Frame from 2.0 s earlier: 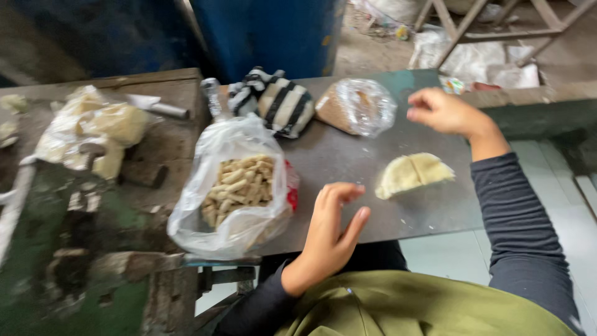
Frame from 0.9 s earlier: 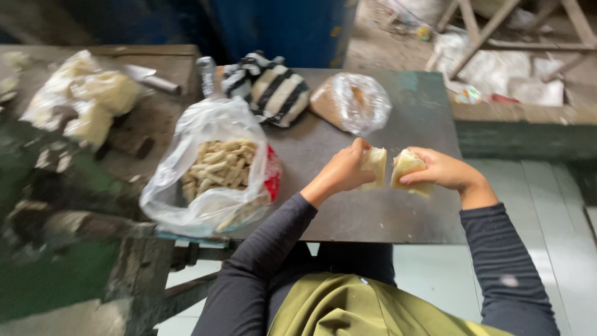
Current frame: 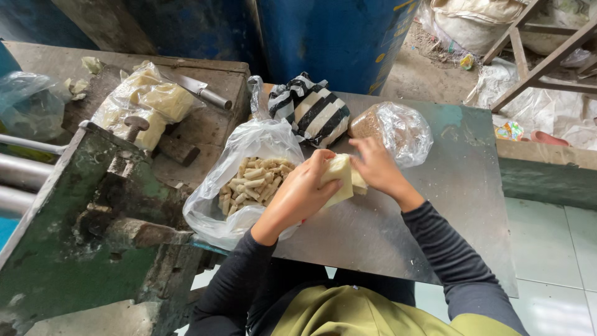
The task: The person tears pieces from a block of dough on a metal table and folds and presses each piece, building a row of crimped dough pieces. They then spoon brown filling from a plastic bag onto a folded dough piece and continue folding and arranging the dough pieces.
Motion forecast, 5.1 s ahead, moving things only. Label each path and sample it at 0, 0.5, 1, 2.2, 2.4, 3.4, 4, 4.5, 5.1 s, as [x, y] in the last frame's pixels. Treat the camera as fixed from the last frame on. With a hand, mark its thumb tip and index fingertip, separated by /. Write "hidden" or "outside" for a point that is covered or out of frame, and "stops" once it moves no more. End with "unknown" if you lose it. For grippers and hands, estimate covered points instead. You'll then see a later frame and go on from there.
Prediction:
quarter stack of pale dough sheets: [338, 179] [362, 163] [415, 182] [419, 175] [455, 85] hidden hidden hidden hidden
black and white striped plastic bag: [311, 111] [318, 112] [310, 96] [346, 115] [359, 96] [348, 127] [384, 126] [341, 100] [331, 111]
left hand: [339, 183]/[330, 156] [329, 110]/[324, 97] [294, 44]/[289, 49] [355, 64]/[349, 77] [354, 36]/[354, 47] [324, 158]/[347, 119] [338, 195]/[369, 108] [342, 92]/[350, 90] [334, 151]/[324, 86]
right hand: [346, 162]/[347, 145] [376, 162]/[362, 153] [427, 184]/[416, 171] [436, 178]/[427, 153] [435, 106]/[481, 71] [322, 126]/[324, 108] [434, 156]/[434, 127] [348, 141]/[351, 76] [328, 95]/[325, 91]

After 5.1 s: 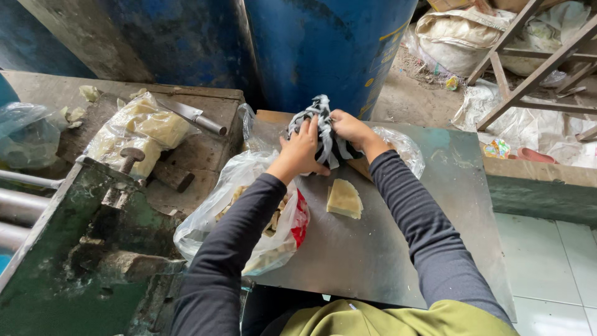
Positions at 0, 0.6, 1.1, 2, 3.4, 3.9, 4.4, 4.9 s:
quarter stack of pale dough sheets: [344, 199] [344, 199] [344, 199] [344, 199] [344, 199] [344, 199] [341, 196] [357, 198]
small clear bag of pale dough paste: [251, 128] [251, 128] [306, 135] [416, 150] [488, 136] [467, 161] [496, 161] [487, 140]
left hand: [326, 175]/[315, 113] [313, 120]/[308, 123] [261, 128]/[260, 121] [434, 133]/[417, 105] [463, 113]/[473, 114] [422, 175]/[423, 151] [347, 198]/[323, 194] [360, 204]/[340, 187]
right hand: [320, 121]/[317, 116] [320, 171]/[315, 117] [320, 177]/[300, 128] [444, 116]/[431, 118] [517, 118]/[506, 117] [503, 149]/[501, 147] [535, 136]/[529, 131] [508, 110]/[510, 115]

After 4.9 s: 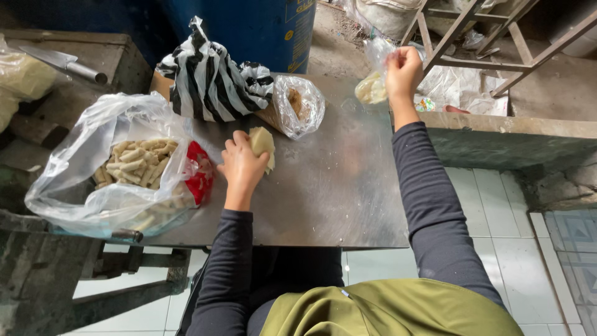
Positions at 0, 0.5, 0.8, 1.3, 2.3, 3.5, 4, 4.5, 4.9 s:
quarter stack of pale dough sheets: [262, 147] [262, 151] [269, 157] [267, 183] [298, 176] [290, 172] [301, 180] stops
small clear bag of pale dough paste: [375, 77] [342, 88] stops
clear bag of brown filling: [297, 105] [297, 105] [297, 105] [289, 106] [283, 102] stops
thin crimp-edged dough sheet: hidden hidden hidden hidden hidden [300, 157] [339, 132] [344, 126] [345, 125]
left hand: [265, 153]/[245, 137] [268, 157]/[244, 145] [269, 164]/[259, 142] [263, 184]/[266, 167] [280, 147]/[299, 161] [296, 163]/[300, 121] [333, 128]/[331, 124] [339, 124]/[335, 115] [341, 108]/[338, 106]
right hand: [390, 44]/[392, 49] [353, 78]/[368, 69] [352, 116]/[361, 95] [288, 124]/[286, 116] [295, 185]/[286, 146] [313, 158]/[295, 160] [337, 123]/[333, 120] [349, 121]/[351, 117] [359, 113]/[359, 110]

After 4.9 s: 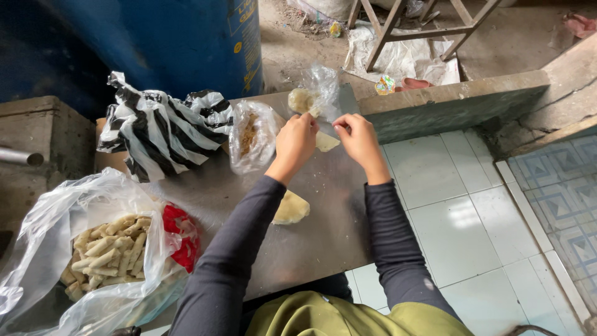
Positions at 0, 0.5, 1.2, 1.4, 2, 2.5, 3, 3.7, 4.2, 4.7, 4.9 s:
quarter stack of pale dough sheets: [291, 208] [275, 209] [291, 207] stops
thin crimp-edged dough sheet: hidden hidden [296, 186] [294, 178] [331, 140] [320, 142] [320, 143] hidden hidden hidden hidden
thin crimp-edged dough sheet: hidden hidden hidden hidden [299, 155] [293, 151] [295, 152] [325, 148] stops
left hand: [317, 126]/[313, 125] [271, 230]/[262, 207] [283, 210]/[273, 194] [299, 195]/[287, 193] [296, 153]/[299, 154] [292, 150]/[292, 147] [295, 153]/[294, 147] [318, 148]/[315, 147] [312, 149]/[308, 144] stops
right hand: [336, 127]/[336, 123] [284, 222]/[281, 210] [301, 180]/[294, 179] [301, 175]/[296, 176] [342, 134]/[342, 131] [325, 152]/[320, 148] [324, 155]/[319, 151] [332, 141]/[332, 140] [328, 143]/[333, 139] [329, 146]/[334, 141] [329, 144]/[336, 136]

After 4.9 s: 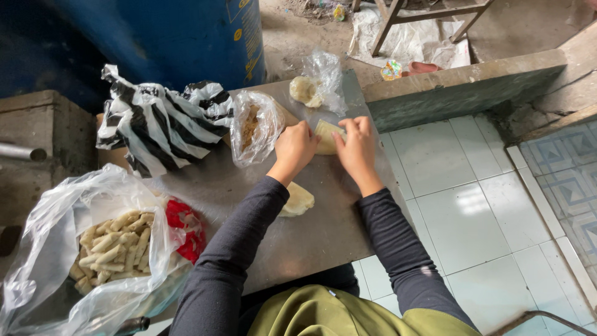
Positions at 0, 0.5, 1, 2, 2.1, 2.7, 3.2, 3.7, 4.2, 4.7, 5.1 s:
thin crimp-edged dough sheet: hidden hidden [297, 176] [317, 143] [326, 138] [327, 138] [327, 139] [329, 144] [326, 143] [326, 142] [328, 131]
left hand: [320, 137]/[309, 136] [286, 166]/[279, 162] [280, 191]/[271, 186] [308, 149]/[305, 143] [300, 146]/[302, 142] [291, 146]/[292, 138] [292, 147]/[293, 139] [295, 147]/[294, 140] [297, 149]/[297, 142] [299, 150]/[299, 143] [305, 164]/[313, 142]
right hand: [333, 134]/[340, 125] [283, 210]/[285, 200] [302, 167]/[301, 167] [320, 144]/[318, 141] [335, 133]/[332, 130] [333, 147]/[326, 143] [332, 151]/[325, 147] [341, 132]/[341, 129] [336, 137]/[338, 136] [337, 134]/[340, 131] [308, 151]/[311, 143]

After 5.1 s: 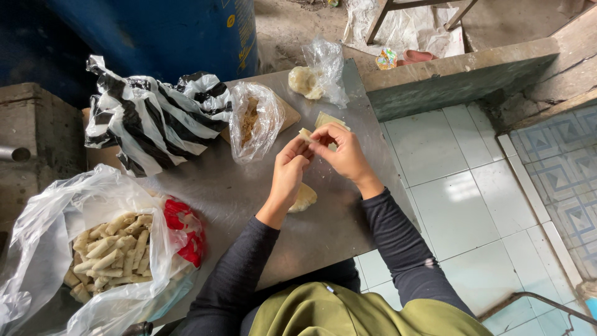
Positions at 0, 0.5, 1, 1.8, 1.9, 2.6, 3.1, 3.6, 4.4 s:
thin crimp-edged dough sheet: [306, 137] [315, 141] [331, 136] [328, 134] [328, 135] hidden hidden hidden hidden
thin crimp-edged dough sheet: hidden hidden [302, 145] [304, 145] [308, 144] [334, 144] stops
left hand: [307, 159]/[316, 136] [310, 147]/[308, 145] [299, 142]/[299, 140] [301, 142]/[302, 141] [305, 142]/[305, 140] [324, 149]/[320, 149] [326, 154]/[320, 148] [278, 202]/[270, 184] [288, 203]/[281, 177]
right hand: [311, 146]/[314, 138] [329, 135]/[321, 136] [348, 125]/[346, 122] [333, 154]/[332, 148] [331, 150]/[332, 146] [340, 134]/[342, 133] [335, 136]/[337, 133] [295, 201]/[290, 189] [321, 155]/[312, 158]

